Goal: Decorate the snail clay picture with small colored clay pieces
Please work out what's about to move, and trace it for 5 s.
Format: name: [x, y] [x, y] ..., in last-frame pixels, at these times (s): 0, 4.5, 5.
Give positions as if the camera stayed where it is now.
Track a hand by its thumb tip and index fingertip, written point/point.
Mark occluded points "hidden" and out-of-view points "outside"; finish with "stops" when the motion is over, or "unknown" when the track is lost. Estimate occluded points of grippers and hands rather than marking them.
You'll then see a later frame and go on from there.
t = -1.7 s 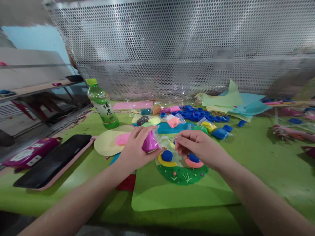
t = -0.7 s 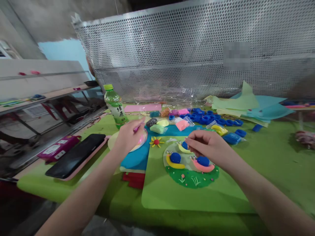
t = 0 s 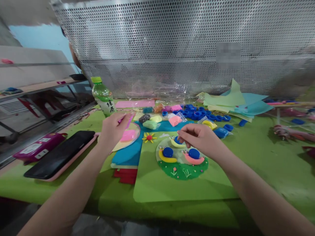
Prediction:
right hand: [178, 133]/[181, 142] [184, 188]/[165, 167] [177, 186]/[164, 168]

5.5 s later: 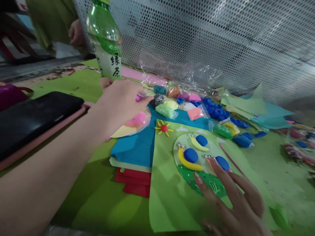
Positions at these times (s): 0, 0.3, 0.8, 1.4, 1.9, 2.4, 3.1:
bag of purple clay: [140, 97] [139, 99] [138, 101] [137, 104] stops
left hand: [151, 96]/[142, 101] [144, 86]/[141, 90] [143, 82]/[138, 97] [192, 160]/[201, 119] [189, 166]/[205, 132] [190, 166]/[205, 132] [184, 139]/[183, 113]
right hand: [204, 205]/[199, 179] [265, 196]/[290, 171] [275, 123]/[255, 113] [215, 181]/[203, 128] unknown

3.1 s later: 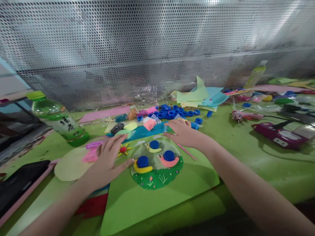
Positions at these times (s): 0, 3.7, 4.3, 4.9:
pink hot glue gun: [245, 117] hidden [184, 112] [157, 128]
left hand: [130, 155]/[128, 135] [118, 144]/[123, 130] [120, 148]/[125, 140] [129, 149]/[131, 130]

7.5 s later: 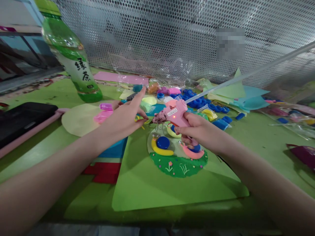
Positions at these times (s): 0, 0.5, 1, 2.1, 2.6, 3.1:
pink hot glue gun: [176, 114] [176, 114] [176, 113] [176, 113] [176, 113] [187, 107]
right hand: [174, 129]/[176, 123] [174, 129]/[177, 124] [175, 129]/[177, 123] [175, 129]/[177, 124] [175, 130]/[178, 124] [183, 122]/[191, 117]

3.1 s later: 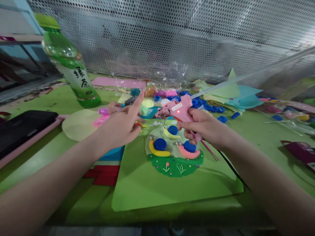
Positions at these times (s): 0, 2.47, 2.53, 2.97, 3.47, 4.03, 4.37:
pink hot glue gun: [181, 109] hidden hidden hidden hidden [271, 125] [271, 125]
left hand: [137, 123]/[141, 91] [129, 113]/[131, 84] [128, 113]/[131, 84] [129, 113]/[133, 88] [126, 115]/[129, 88] [132, 125]/[142, 98] [131, 119]/[132, 86]
right hand: [178, 124]/[185, 119] [229, 109]/[230, 106] [228, 109]/[229, 105] [228, 109]/[230, 107] [226, 103]/[229, 99] [222, 104]/[217, 108] [222, 106]/[218, 113]

